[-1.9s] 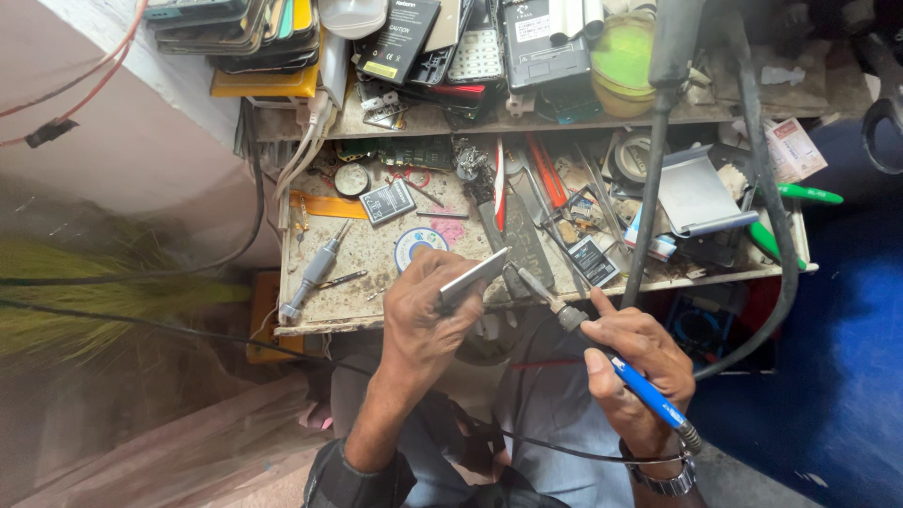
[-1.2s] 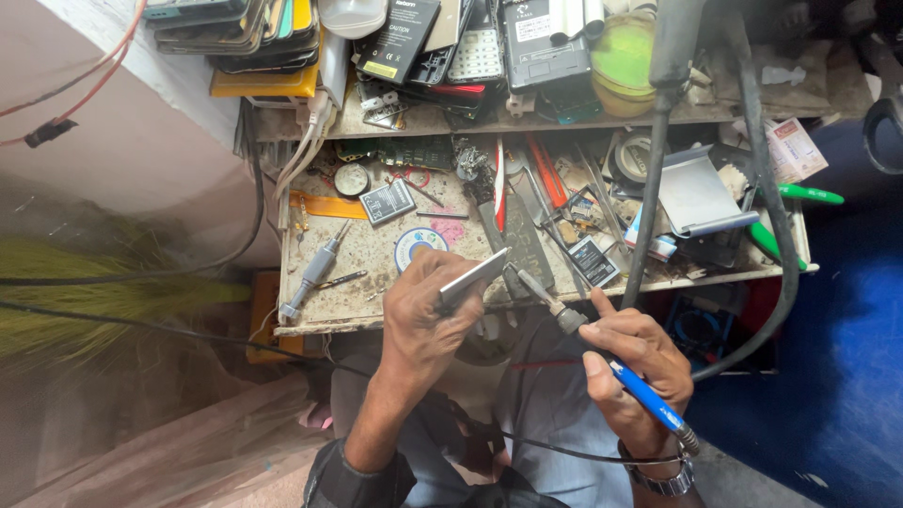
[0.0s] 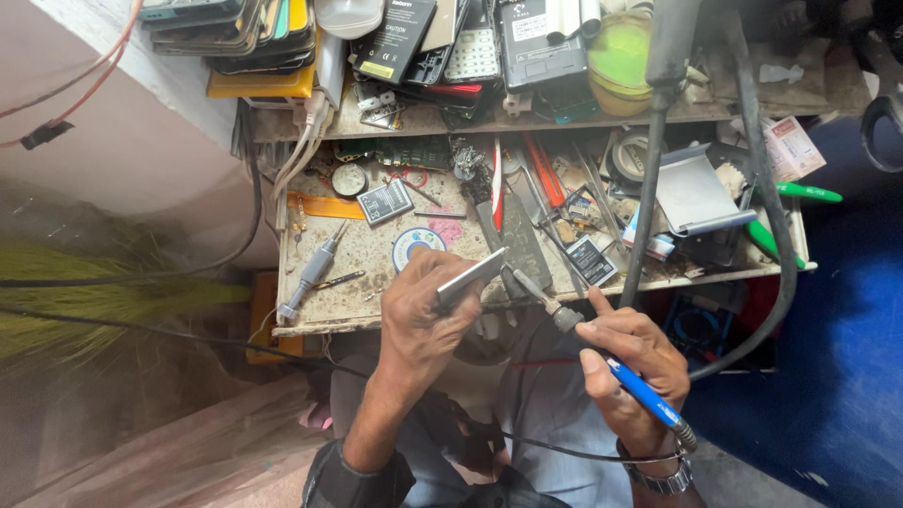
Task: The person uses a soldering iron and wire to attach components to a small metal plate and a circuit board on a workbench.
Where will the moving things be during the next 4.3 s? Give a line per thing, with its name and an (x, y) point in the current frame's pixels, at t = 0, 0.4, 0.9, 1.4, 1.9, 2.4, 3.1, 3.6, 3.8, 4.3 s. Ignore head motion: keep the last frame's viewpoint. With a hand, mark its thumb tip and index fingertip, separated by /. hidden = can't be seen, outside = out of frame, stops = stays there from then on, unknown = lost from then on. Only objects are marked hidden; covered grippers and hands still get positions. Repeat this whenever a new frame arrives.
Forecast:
blue-handled soldering iron: (607, 358) (607, 360) (610, 358) (615, 358) (612, 353) (609, 357) (608, 359) (609, 361) (619, 359) (666, 339)
flat silver metal plate: (470, 275) (471, 276) (471, 277) (469, 277) (469, 276) (469, 276) (471, 275) (471, 274) (472, 277) (440, 265)
left hand: (477, 287)/(482, 266) (477, 287)/(483, 266) (477, 288)/(483, 267) (475, 286)/(480, 267) (474, 287)/(479, 269) (475, 287)/(480, 267) (475, 287)/(480, 269) (477, 287)/(483, 269) (477, 287)/(482, 269) (445, 280)/(424, 242)
right hand: (581, 356)/(584, 328) (585, 353)/(588, 327) (590, 354)/(592, 325) (597, 351)/(598, 324) (601, 341)/(595, 319) (587, 350)/(589, 324) (585, 356)/(586, 328) (586, 358)/(587, 332) (599, 359)/(600, 327) (650, 343)/(657, 305)

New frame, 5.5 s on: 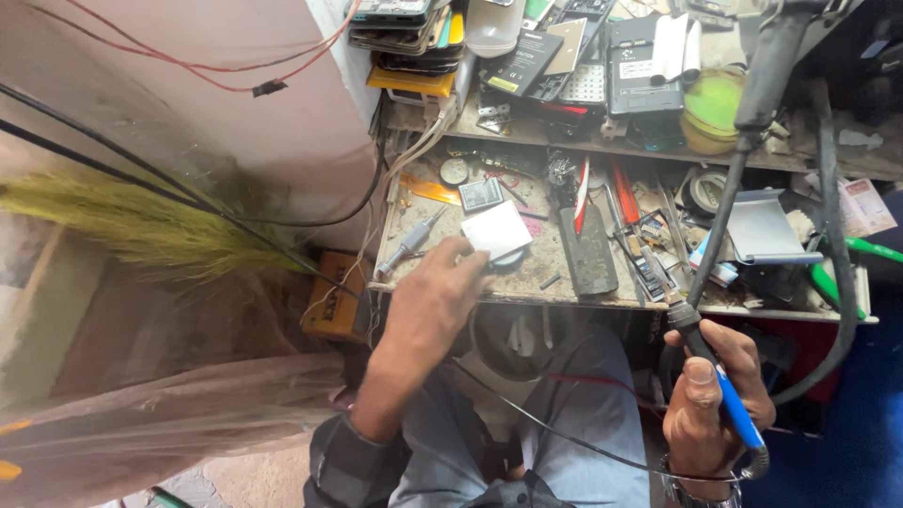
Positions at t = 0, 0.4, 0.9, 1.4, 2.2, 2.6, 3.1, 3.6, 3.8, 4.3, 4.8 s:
blue-handled soldering iron: (710, 361) (706, 362) (708, 362) (703, 365) (684, 358) (668, 350) (662, 360) (655, 367) (657, 368) (650, 373) (642, 377)
short black wire with metal tip: hidden hidden hidden hidden (539, 263) (562, 266) (559, 270) stops
left hand: (485, 277)/(483, 254) (477, 261)/(470, 254) (430, 207)/(432, 188) (411, 262)/(412, 248) (527, 284)/(534, 261) (556, 281)/(561, 260) (555, 285)/(562, 271) (557, 290)/(559, 276) stops
right hand: (694, 366)/(703, 332) (691, 366)/(699, 335) (695, 368)/(702, 335) (690, 368)/(695, 335) (675, 359)/(670, 327) (651, 351)/(661, 318) (649, 359)/(656, 332) (639, 357)/(646, 341) (642, 357)/(649, 341) (630, 360)/(638, 343) (619, 369)/(625, 349)

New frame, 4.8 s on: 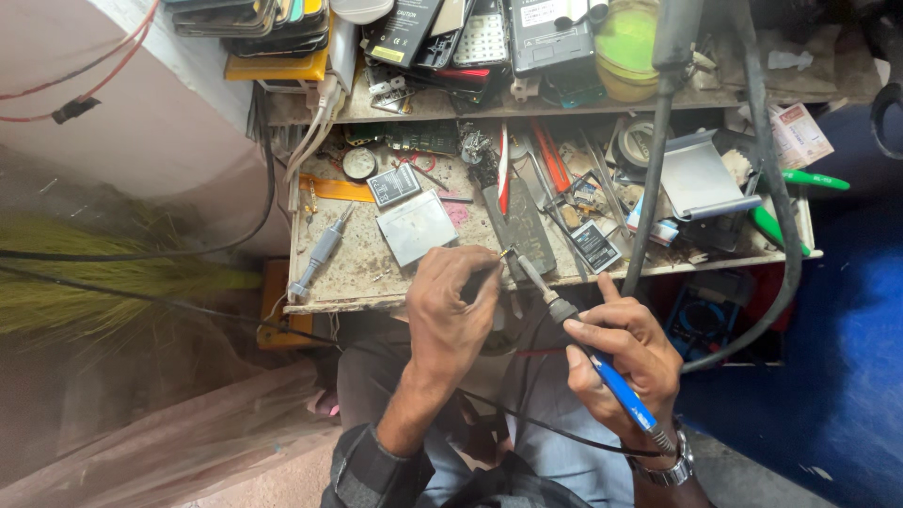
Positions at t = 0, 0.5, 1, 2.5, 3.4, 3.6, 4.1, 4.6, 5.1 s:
blue-handled soldering iron: (594, 354) (607, 346) (603, 345) (605, 344) (614, 340) (621, 338) (592, 304) (577, 310) (589, 294)
short black wire with metal tip: (497, 258) (498, 258) (497, 257) (496, 256) (496, 257) (496, 255) (520, 310) (519, 326) (501, 303)
left hand: (496, 272)/(492, 261) (493, 272)/(492, 261) (493, 273)/(492, 262) (492, 273)/(490, 262) (492, 273)/(488, 262) (495, 267)/(489, 258) (507, 319)/(507, 307) (502, 330)/(507, 326) (495, 317)/(498, 297)
right hand: (571, 347)/(572, 327) (587, 341)/(591, 316) (580, 339)/(586, 313) (581, 336)/(587, 313) (594, 332)/(599, 308) (604, 329)/(608, 305) (554, 325)/(580, 283) (540, 333)/(562, 293) (558, 311)/(579, 278)

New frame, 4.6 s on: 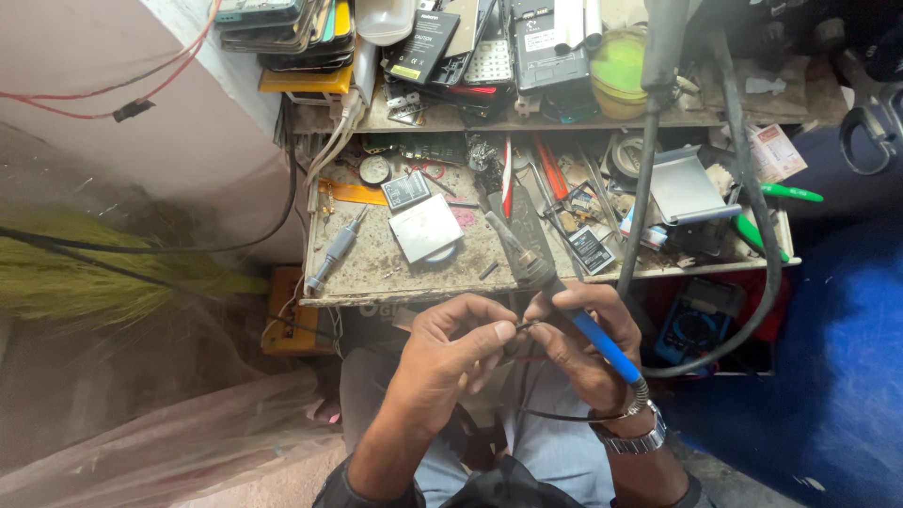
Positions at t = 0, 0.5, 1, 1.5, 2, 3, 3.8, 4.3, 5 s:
blue-handled soldering iron: (573, 312) (584, 297) (615, 333) (622, 334) (617, 332) (608, 340) (594, 347) stops
short black wire with metal tip: (519, 326) (502, 304) (489, 254) (478, 245) (477, 246) (500, 254) stops
left hand: (503, 328)/(508, 326) (497, 316)/(499, 298) (490, 262)/(484, 245) (466, 246)/(473, 245) (469, 250)/(474, 246) (498, 263)/(496, 248) stops
right hand: (538, 334)/(559, 295) (555, 313)/(575, 282) (585, 321)/(602, 289) (596, 318)/(602, 293) (592, 317)/(598, 292) (580, 325)/(585, 301) (565, 330)/(570, 312) (561, 335)/(565, 314) (561, 336)/(562, 315)

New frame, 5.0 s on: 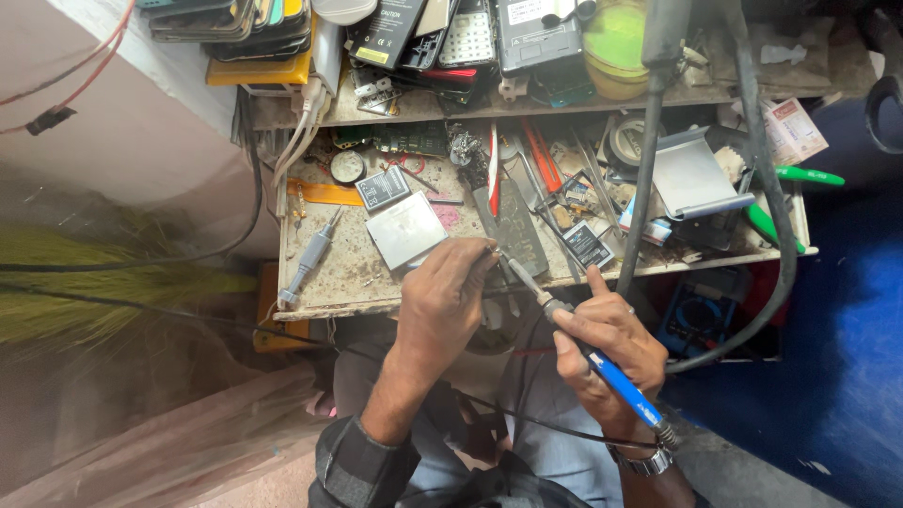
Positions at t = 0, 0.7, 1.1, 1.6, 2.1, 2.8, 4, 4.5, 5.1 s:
blue-handled soldering iron: (588, 351) (595, 349) (597, 349) (602, 351) (632, 339) (623, 347) (473, 351) (508, 306) (534, 304)
short black wire with metal tip: (495, 250) (495, 249) (494, 249) (495, 249) (469, 245) (458, 261) (425, 355) (310, 333) (307, 319)
left hand: (492, 259)/(486, 243) (492, 258)/(486, 242) (492, 258)/(489, 242) (492, 258)/(486, 242) (471, 249)/(467, 234) (454, 268)/(467, 241) (426, 372)/(422, 346) (317, 336)/(309, 327) (313, 321)/(308, 311)
right hand: (559, 335)/(559, 314) (560, 333)/(565, 312) (562, 334)/(564, 313) (568, 331)/(574, 310) (606, 324)/(611, 295) (580, 335)/(595, 299) (439, 357)/(441, 336) (477, 311)/(480, 284) (509, 303)/(518, 259)

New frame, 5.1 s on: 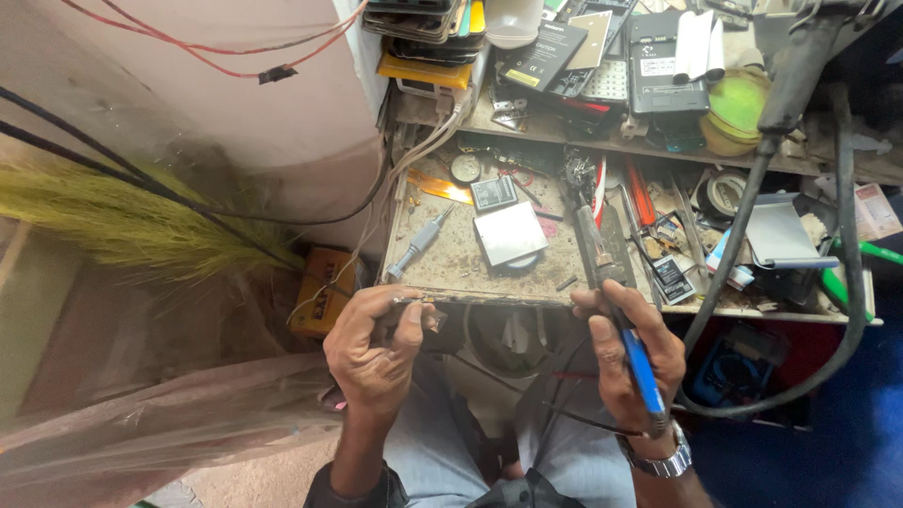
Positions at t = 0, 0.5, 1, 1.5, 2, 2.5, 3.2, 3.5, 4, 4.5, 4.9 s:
blue-handled soldering iron: (622, 325) (634, 344) (633, 350) (653, 353) (522, 262) (514, 256) (579, 245) (583, 235) (548, 213) (535, 209) (593, 216)
flat silver metal plate: (511, 233) (511, 233) (511, 233) (511, 233) (511, 233) (505, 227) (496, 223) (496, 223) (496, 223) (496, 221) (509, 215)
short black wire with metal tip: (411, 301) (413, 300) (410, 300) (427, 306) (432, 310) (428, 308) (433, 306) (483, 292) (515, 272) stops
left hand: (415, 303)/(413, 294) (418, 303)/(412, 293) (414, 304)/(408, 294) (431, 310)/(427, 301) (436, 312)/(430, 303) (432, 310)/(428, 303) (437, 308)/(433, 299) (495, 299)/(491, 278) (517, 276)/(513, 259) (520, 277)/(513, 265) (520, 289)/(516, 252)
right hand: (596, 320)/(612, 282) (620, 343)/(623, 300) (617, 343)/(623, 306) (618, 335)/(632, 311) (496, 279)/(506, 241) (499, 261)/(501, 230) (559, 254)/(566, 226) (561, 242)/(577, 211) (549, 233)/(538, 192) (542, 228)/(524, 181) (582, 224)/(580, 189)

